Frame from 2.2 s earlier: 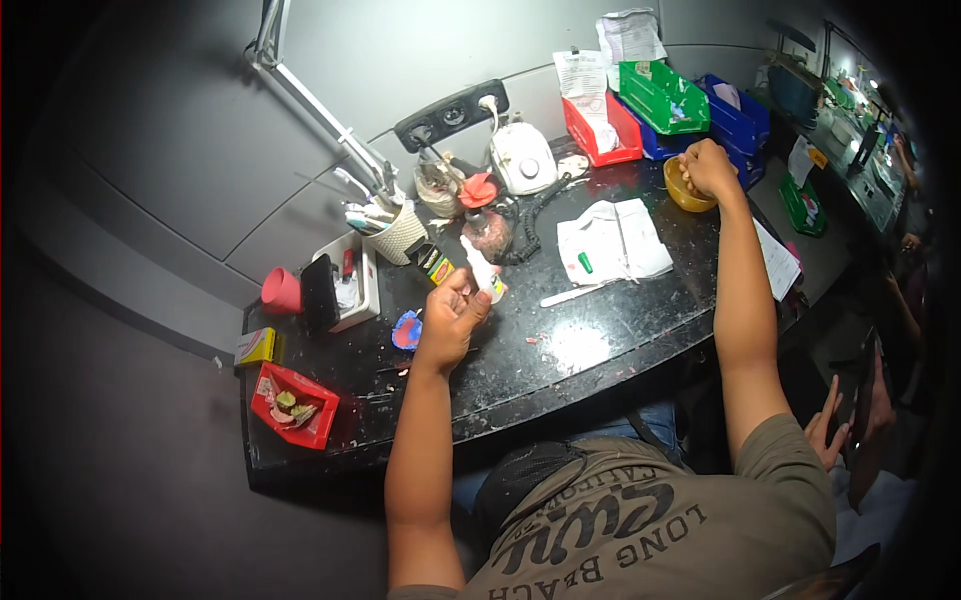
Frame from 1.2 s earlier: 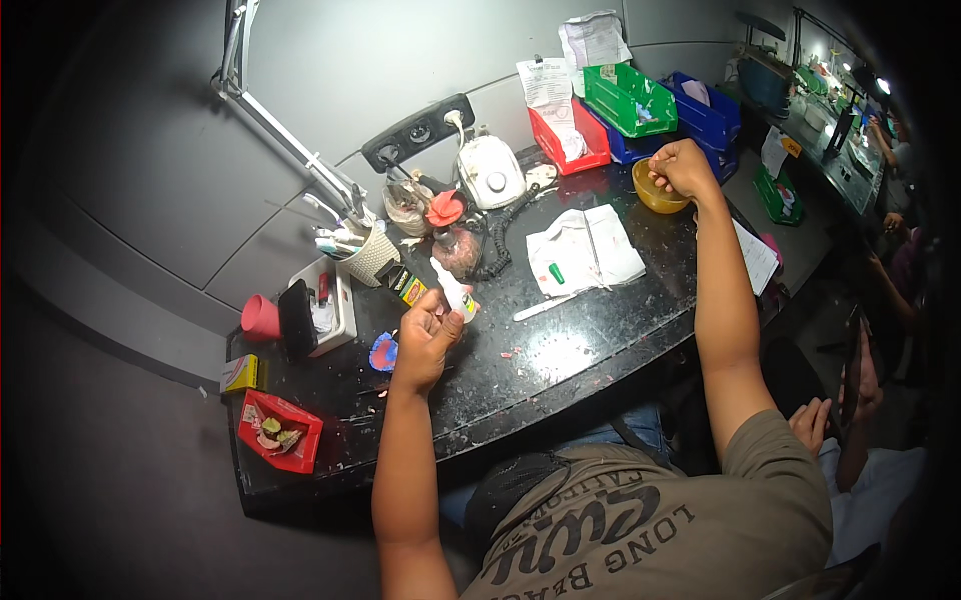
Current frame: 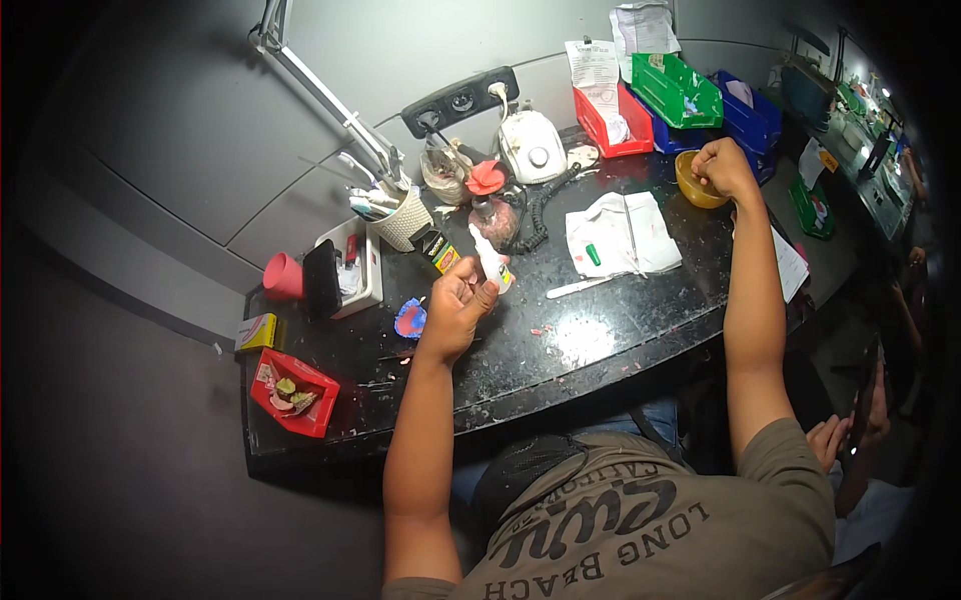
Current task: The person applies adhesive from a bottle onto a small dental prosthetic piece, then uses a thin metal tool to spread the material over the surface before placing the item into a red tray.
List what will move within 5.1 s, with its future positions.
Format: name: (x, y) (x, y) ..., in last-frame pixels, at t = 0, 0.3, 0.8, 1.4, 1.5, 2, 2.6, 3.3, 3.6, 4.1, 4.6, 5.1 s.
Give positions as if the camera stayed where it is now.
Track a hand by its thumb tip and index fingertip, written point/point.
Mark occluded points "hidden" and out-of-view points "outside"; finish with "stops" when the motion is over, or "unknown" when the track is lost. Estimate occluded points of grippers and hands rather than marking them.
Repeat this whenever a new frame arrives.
small white glue bottle: (493, 262) (491, 261) (492, 262) (489, 263) (490, 263) (484, 259) (479, 259) (483, 259) (479, 257) (474, 258) stops
left hand: (497, 277)/(500, 254) (497, 275)/(502, 256) (498, 277)/(502, 255) (496, 278)/(498, 254) (496, 277)/(500, 255) (486, 272)/(495, 251) (472, 272)/(491, 251) (475, 271)/(493, 254) (471, 263)/(492, 253) (489, 273)/(490, 253) (494, 273)/(493, 253) (485, 271)/(486, 256)

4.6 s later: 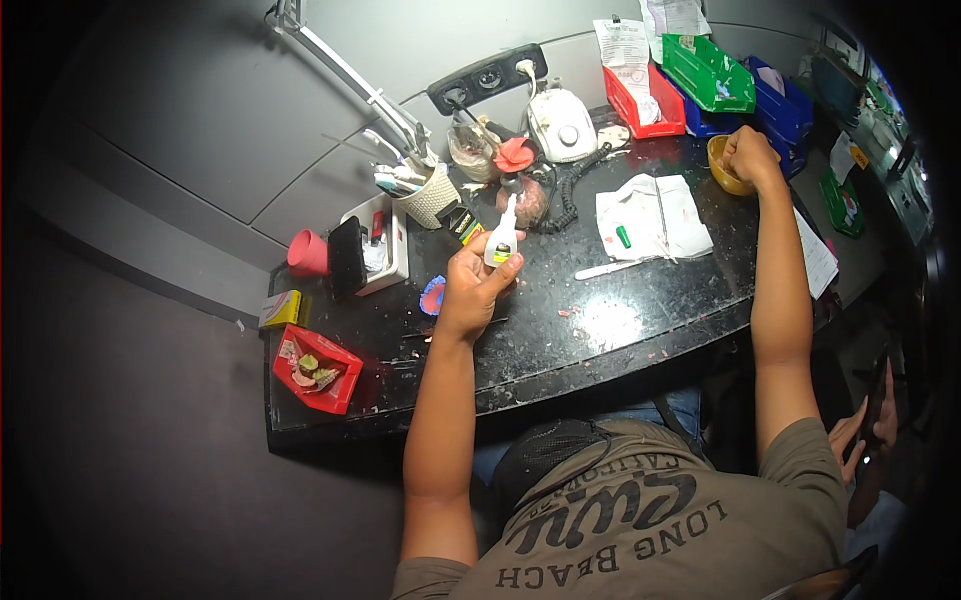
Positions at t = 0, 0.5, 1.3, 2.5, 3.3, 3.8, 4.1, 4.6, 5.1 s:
right hand: (734, 157)/(735, 160) (725, 133)/(731, 145) (731, 110)/(732, 137) (724, 140)/(729, 135) (727, 141)/(727, 136) (726, 145)/(726, 138) (731, 154)/(732, 148) (732, 154)/(730, 147) (735, 143)/(733, 142)

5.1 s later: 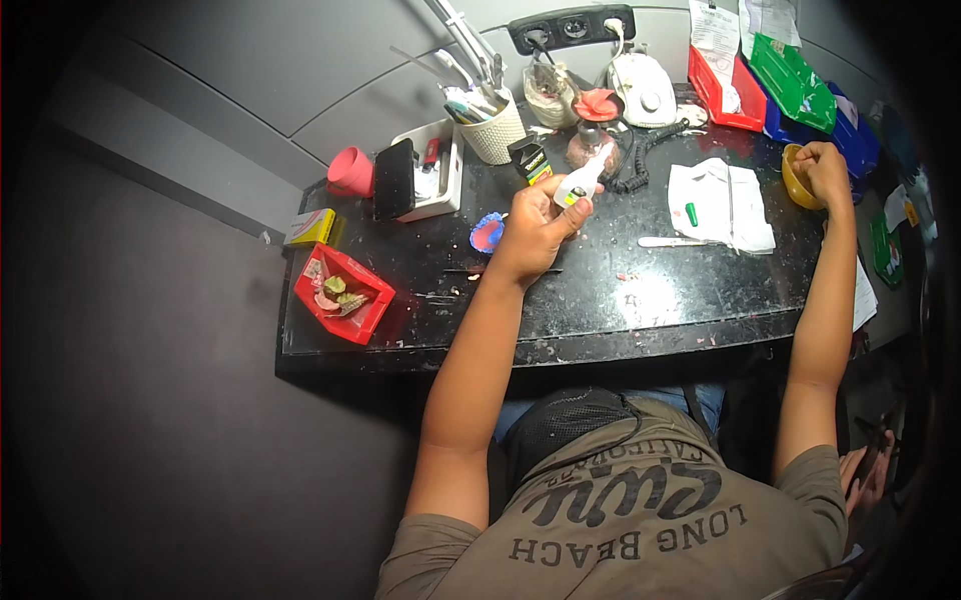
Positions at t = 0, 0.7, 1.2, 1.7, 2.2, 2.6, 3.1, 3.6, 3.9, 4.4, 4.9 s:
small white glue bottle: (581, 180) (582, 180) (584, 180) (595, 176) (608, 166) hidden hidden hidden hidden (602, 167) (579, 173)
small clear plastic bag: hidden hidden hidden (279, 238) (279, 238) (279, 238) (311, 200) (316, 206) (310, 212) hidden hidden
left hand: (592, 198)/(597, 186) (595, 199)/(598, 185) (595, 200)/(599, 188) (605, 194)/(609, 185) (617, 187)/(617, 175) (624, 200)/(600, 143) (629, 201)/(611, 142) (630, 202)/(619, 147) (631, 188)/(624, 139) (613, 176)/(613, 162) (591, 182)/(594, 182)
right hand: (804, 157)/(802, 155) (801, 148)/(803, 147) (813, 146)/(813, 137) (832, 145)/(832, 136) (662, 196)/(645, 170) (338, 270)/(343, 255) (322, 208)/(317, 195) (315, 241)/(313, 219) (321, 224)/(314, 197) (264, 216)/(257, 187) (548, 251)/(468, 139)

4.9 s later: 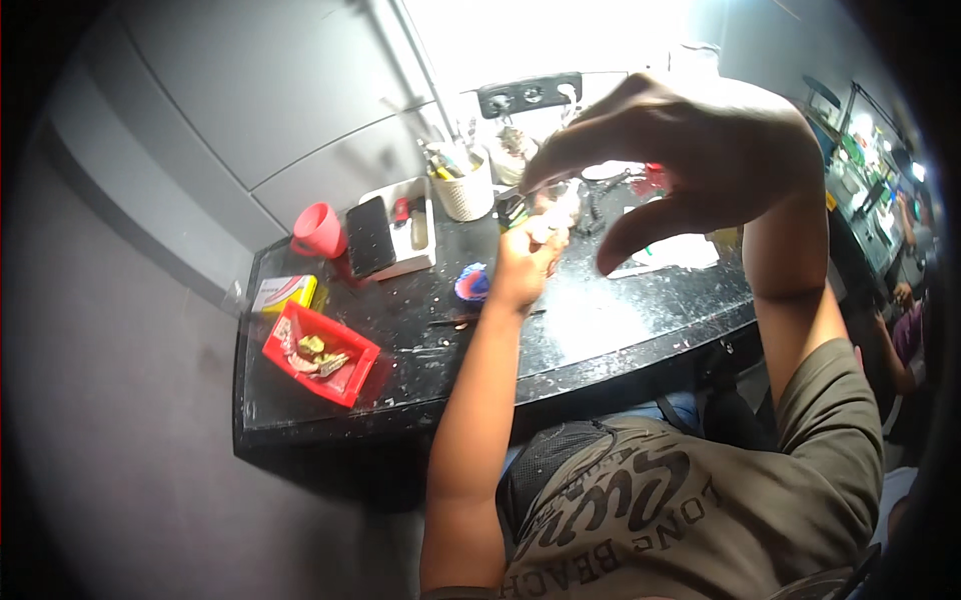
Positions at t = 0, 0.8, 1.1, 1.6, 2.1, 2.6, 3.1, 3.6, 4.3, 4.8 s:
small white glue bottle: (556, 219) (546, 229) (547, 243) (542, 249) (537, 243) (530, 245) (541, 256) (528, 259) (507, 283) (509, 282)
left hand: (568, 226)/(568, 227) (538, 220)/(549, 232) (543, 231)/(547, 249) (542, 236)/(541, 254) (533, 230)/(538, 249) (524, 234)/(528, 245) (539, 247)/(541, 256) (522, 250)/(523, 261) (503, 275)/(499, 285) (507, 271)/(501, 282)
right hand: (609, 256)/(537, 167) (638, 197)/(635, 196) (643, 201)/(643, 201) (641, 202)/(643, 202) (638, 205)/(642, 204) (625, 211)/(628, 207) (636, 213)/(638, 209) stops

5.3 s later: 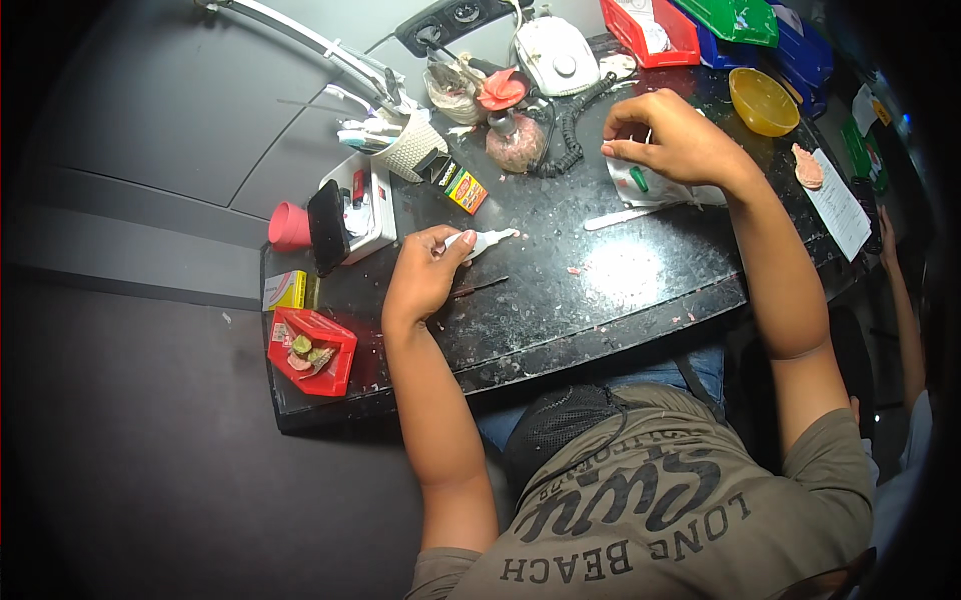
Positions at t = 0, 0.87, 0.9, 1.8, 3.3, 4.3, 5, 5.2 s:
small white glue bottle: (482, 242) (449, 225) (436, 225) (405, 207) (425, 221) stops
thin metal spatula tool: hidden hidden hidden hidden hidden (653, 74) (633, 99) (615, 109)
left hand: (473, 232)/(470, 247) (428, 219)/(452, 222) (412, 219)/(442, 218) (427, 199)/(419, 199) (415, 244)/(402, 224) (413, 235)/(407, 223) (387, 219)/(385, 203) (440, 208)/(454, 195)
right hand: (611, 146)/(620, 137) (612, 147)/(621, 138) (611, 147)/(620, 137) (612, 143)/(622, 134) (676, 128)/(684, 118) (662, 81)/(650, 78) (631, 86)/(631, 92) (615, 94)/(614, 100)

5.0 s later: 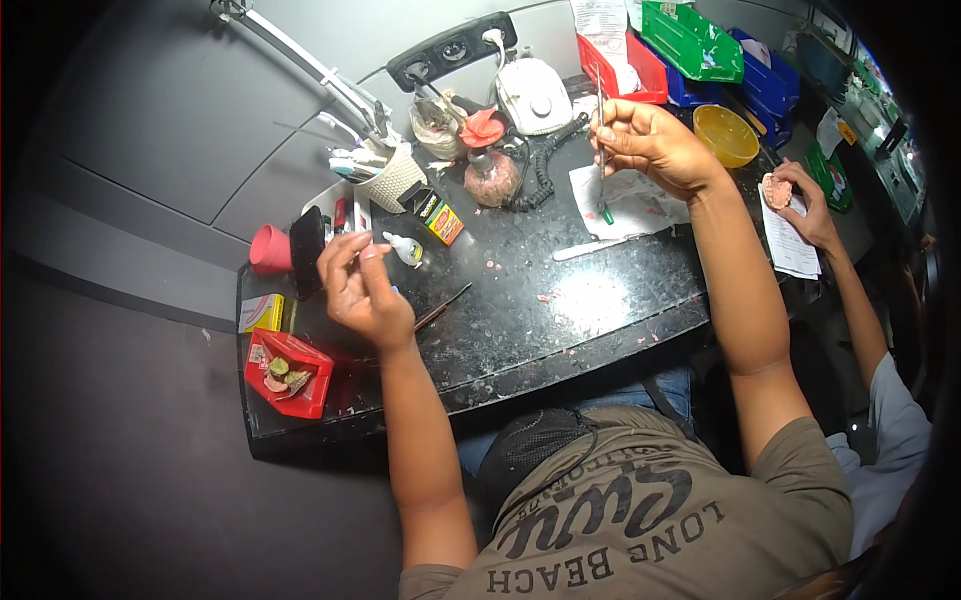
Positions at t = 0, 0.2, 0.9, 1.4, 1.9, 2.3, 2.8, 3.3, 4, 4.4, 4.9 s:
thin metal spatula tool: (601, 138) (584, 148) (540, 181) (544, 180) (545, 172) (540, 182) (539, 184) (539, 186) (534, 194) stops
left hand: (368, 246)/(368, 230) (419, 238)/(432, 225) (517, 258)/(520, 270) (509, 263)/(510, 257) (475, 250)/(476, 252) (490, 252)/(482, 245) (503, 253)/(504, 253) (495, 259)/(499, 253) (436, 239)/(436, 216) (433, 234)/(437, 223) (437, 233)/(437, 224)
right hand: (599, 126)/(599, 132) (584, 133)/(583, 139) (529, 194)/(530, 193) (538, 174)/(541, 177) (542, 161)/(546, 166) (532, 172)/(539, 180) (528, 180)/(535, 188) (531, 177)/(537, 185) (529, 191)/(531, 193) (527, 201)/(528, 198) (527, 201)/(530, 199)

